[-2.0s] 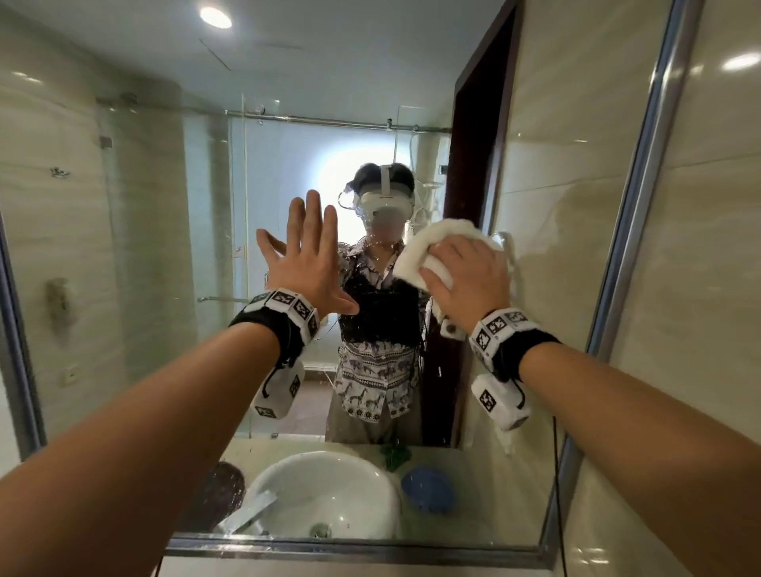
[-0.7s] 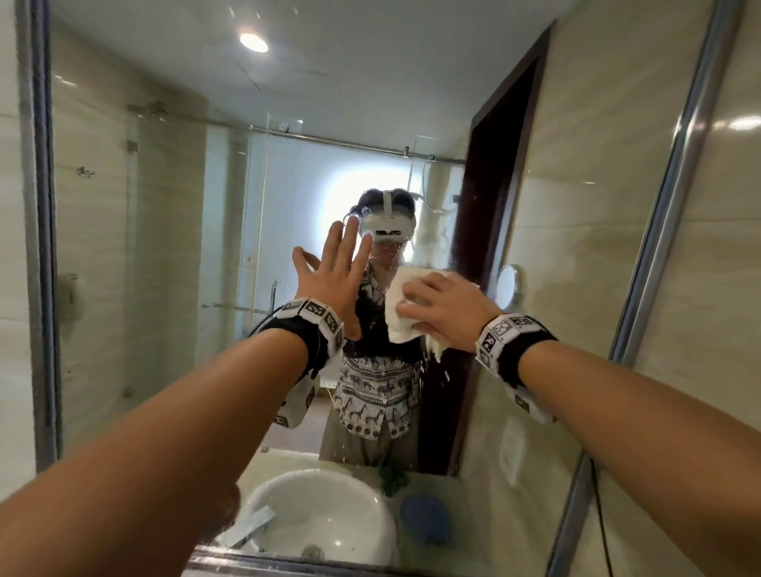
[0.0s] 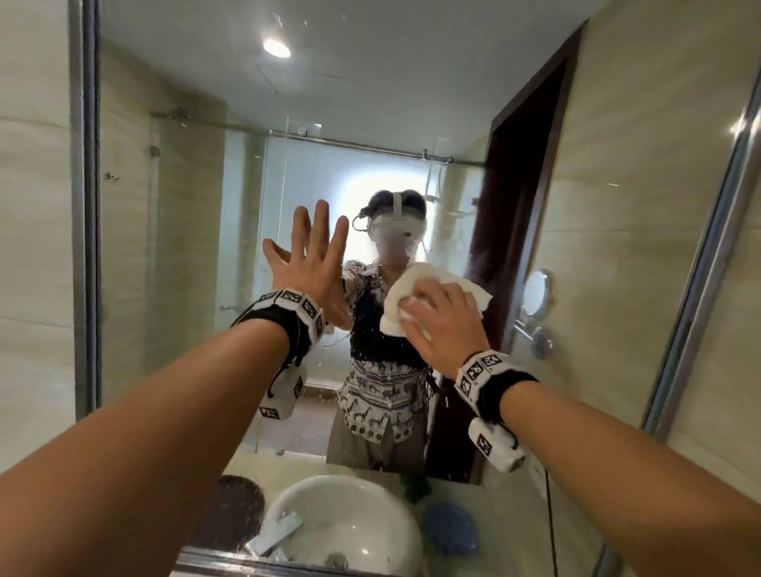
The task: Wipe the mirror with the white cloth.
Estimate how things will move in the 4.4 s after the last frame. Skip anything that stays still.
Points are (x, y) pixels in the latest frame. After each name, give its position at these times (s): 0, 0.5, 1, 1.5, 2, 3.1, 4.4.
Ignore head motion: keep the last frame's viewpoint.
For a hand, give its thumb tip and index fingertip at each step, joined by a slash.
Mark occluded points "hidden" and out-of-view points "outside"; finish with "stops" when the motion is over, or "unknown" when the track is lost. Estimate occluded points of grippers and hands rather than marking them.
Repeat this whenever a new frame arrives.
white cloth: (426, 297) (415, 208) (411, 336) (398, 198) (387, 323) (321, 310) (291, 241)
left hand: (359, 327)/(341, 219) (357, 331)/(339, 219) (358, 330)/(338, 217) (356, 330)/(339, 219) (321, 327)/(330, 227) (251, 313)/(246, 200) (169, 305)/(158, 192)
right hand: (407, 321)/(406, 307) (413, 205)/(420, 185) (404, 352)/(393, 335) (387, 197)/(397, 181) (371, 352)/(361, 339) (313, 340)/(304, 324) (289, 257)/(281, 240)

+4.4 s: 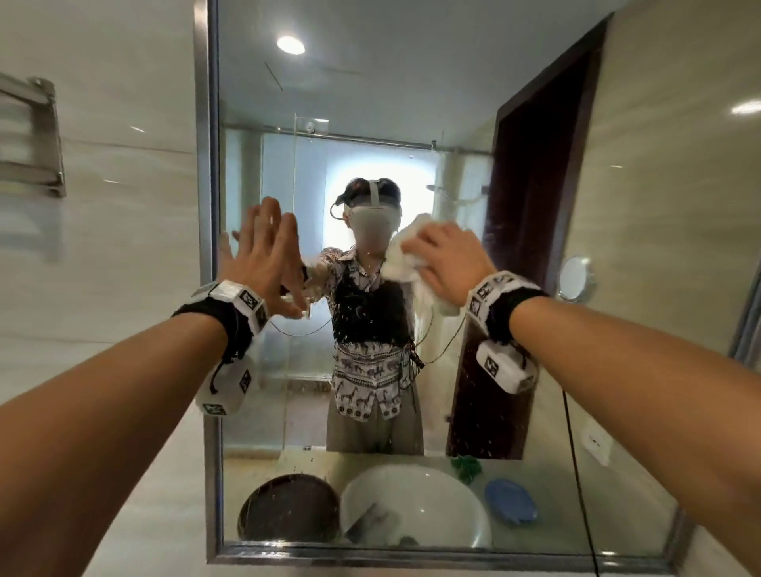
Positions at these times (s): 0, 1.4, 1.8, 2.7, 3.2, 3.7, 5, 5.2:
white cloth: (416, 252) (347, 243) (338, 340) (282, 327) (231, 201) (255, 377) (328, 309) (363, 292)
left hand: (306, 321)/(288, 213) (289, 325)/(275, 219) (272, 313)/(272, 222) (213, 338)/(205, 226) (214, 339)/(207, 231) (215, 385)/(207, 284) (206, 369)/(202, 287) (205, 370)/(203, 288)
right hand: (417, 267)/(405, 252) (339, 268)/(330, 240) (325, 376)/(319, 368) (271, 354)/(261, 341) (231, 206)/(234, 176) (252, 410)/(235, 389) (337, 329)/(329, 307) (361, 309)/(366, 284)

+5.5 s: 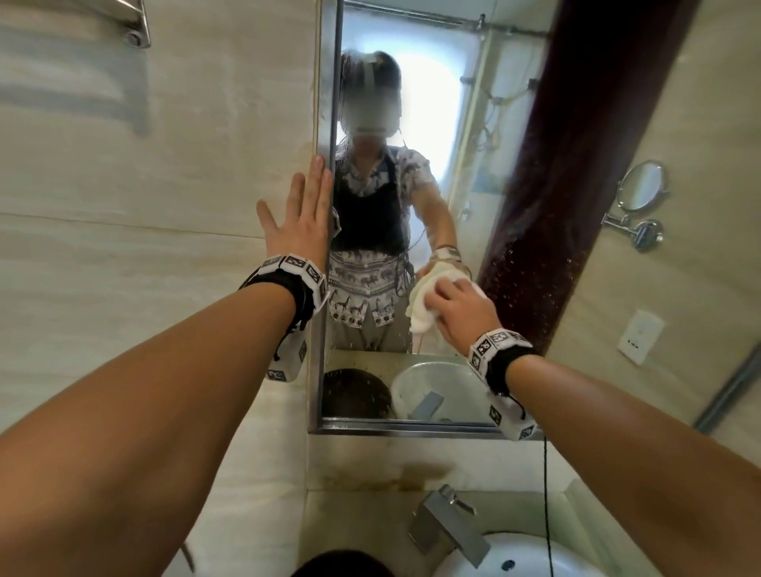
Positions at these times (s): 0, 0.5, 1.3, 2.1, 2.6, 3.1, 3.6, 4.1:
white cloth: (438, 297) (466, 379) outside outside outside outside (691, 347) outside
left hand: (319, 264)/(319, 174) (394, 336)/(396, 281) (675, 365)/(668, 292) (684, 329)/(664, 249) (659, 332)/(638, 254) stops
right hand: (437, 318)/(431, 304) (480, 378)/(466, 368) outside outside outside outside (692, 370)/(686, 354) (757, 259)/outside

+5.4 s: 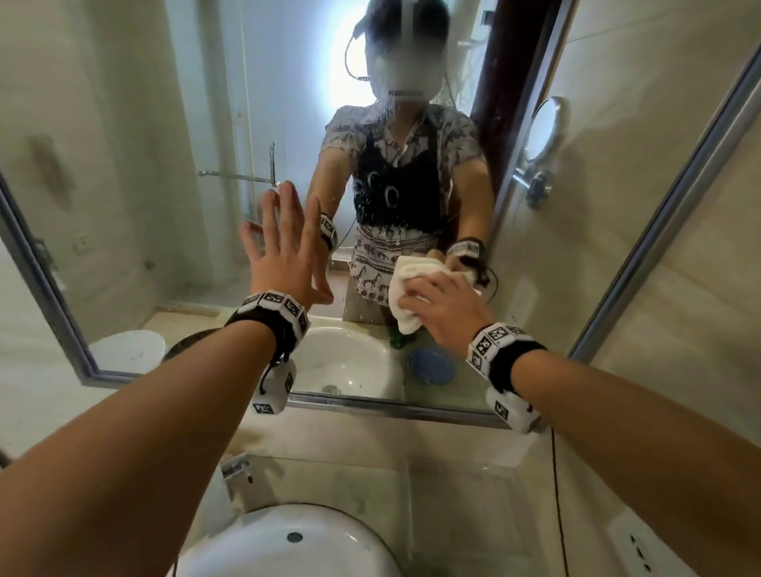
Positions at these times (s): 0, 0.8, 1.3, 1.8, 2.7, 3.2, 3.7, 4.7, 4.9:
white cloth: (420, 290) (367, 300) (360, 175) (323, 202) (286, 240) (273, 129) (249, 262) (217, 279) (208, 283)
left hand: (335, 305)/(305, 202) (339, 301)/(305, 207) (294, 283)/(251, 188) (282, 293)/(239, 191) (278, 272)/(240, 194) (162, 263)/(114, 143) (171, 271)/(123, 152) (171, 262)/(120, 153) (152, 247)/(118, 152)
right hand: (424, 319)/(403, 302) (371, 329)/(352, 314) (351, 190)/(349, 163) (324, 233)/(306, 211) (270, 280)/(261, 255) (278, 141)/(270, 98) (235, 296)/(220, 265) (210, 307)/(187, 287) (204, 307)/(183, 291)

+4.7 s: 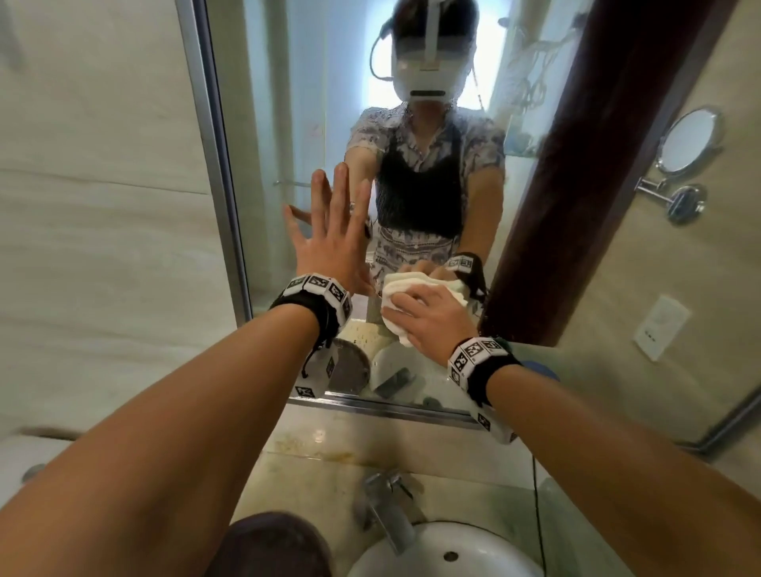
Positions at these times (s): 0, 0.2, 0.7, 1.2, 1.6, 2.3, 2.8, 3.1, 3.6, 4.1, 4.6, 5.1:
white cloth: (417, 303) (414, 308) (390, 232) (341, 278) (324, 197) (279, 305) (244, 197) (260, 271) (277, 364) (399, 531) outside outside
left hand: (383, 288)/(359, 186) (368, 274)/(361, 186) (262, 287)/(250, 207) (251, 297)/(221, 200) (252, 299)/(221, 199) (241, 287)/(216, 204) (241, 313)/(220, 228) (252, 302)/(222, 238) (233, 387)/(234, 335) (295, 516)/(289, 443) outside/(534, 571) outside/(660, 532)
right hand: (409, 331)/(390, 312) (408, 332)/(391, 316) (391, 239)/(383, 212) (338, 309)/(319, 282) (326, 229)/(305, 202) (279, 330)/(255, 318) (241, 218)/(237, 179) (252, 278)/(247, 259) (279, 365)/(276, 353) (413, 539)/(409, 507) outside outside

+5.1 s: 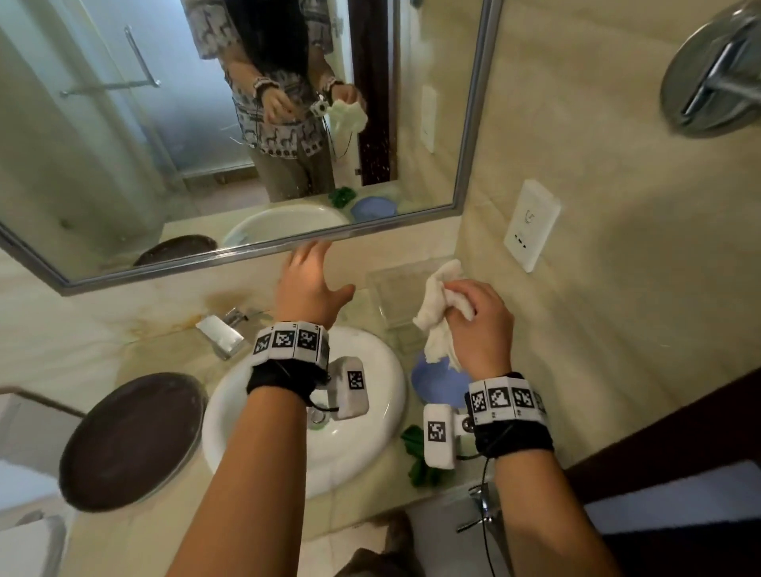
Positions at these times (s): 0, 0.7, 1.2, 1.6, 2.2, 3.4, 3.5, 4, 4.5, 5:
white cloth: (441, 312) (438, 139) (395, 171) (438, 144) (393, 200) (360, 206) (353, 180) (316, 195) (288, 131) (297, 217)
left hand: (351, 285)/(325, 240) (338, 191)/(296, 141) (353, 192)/(282, 158) (354, 191)/(281, 159) (357, 192)/(283, 163) (311, 198)/(236, 173) (311, 200)/(235, 172) (271, 204)/(195, 172) (275, 208)/(197, 174) (266, 215)/(198, 174)
right hand: (452, 307)/(445, 291) (447, 146)/(440, 128) (393, 185)/(386, 178) (439, 157)/(443, 137) (387, 202)/(406, 199) (367, 223)/(346, 208) (358, 198)/(341, 180) (315, 210)/(300, 195) (294, 145)/(281, 122) (298, 231)/(279, 217)

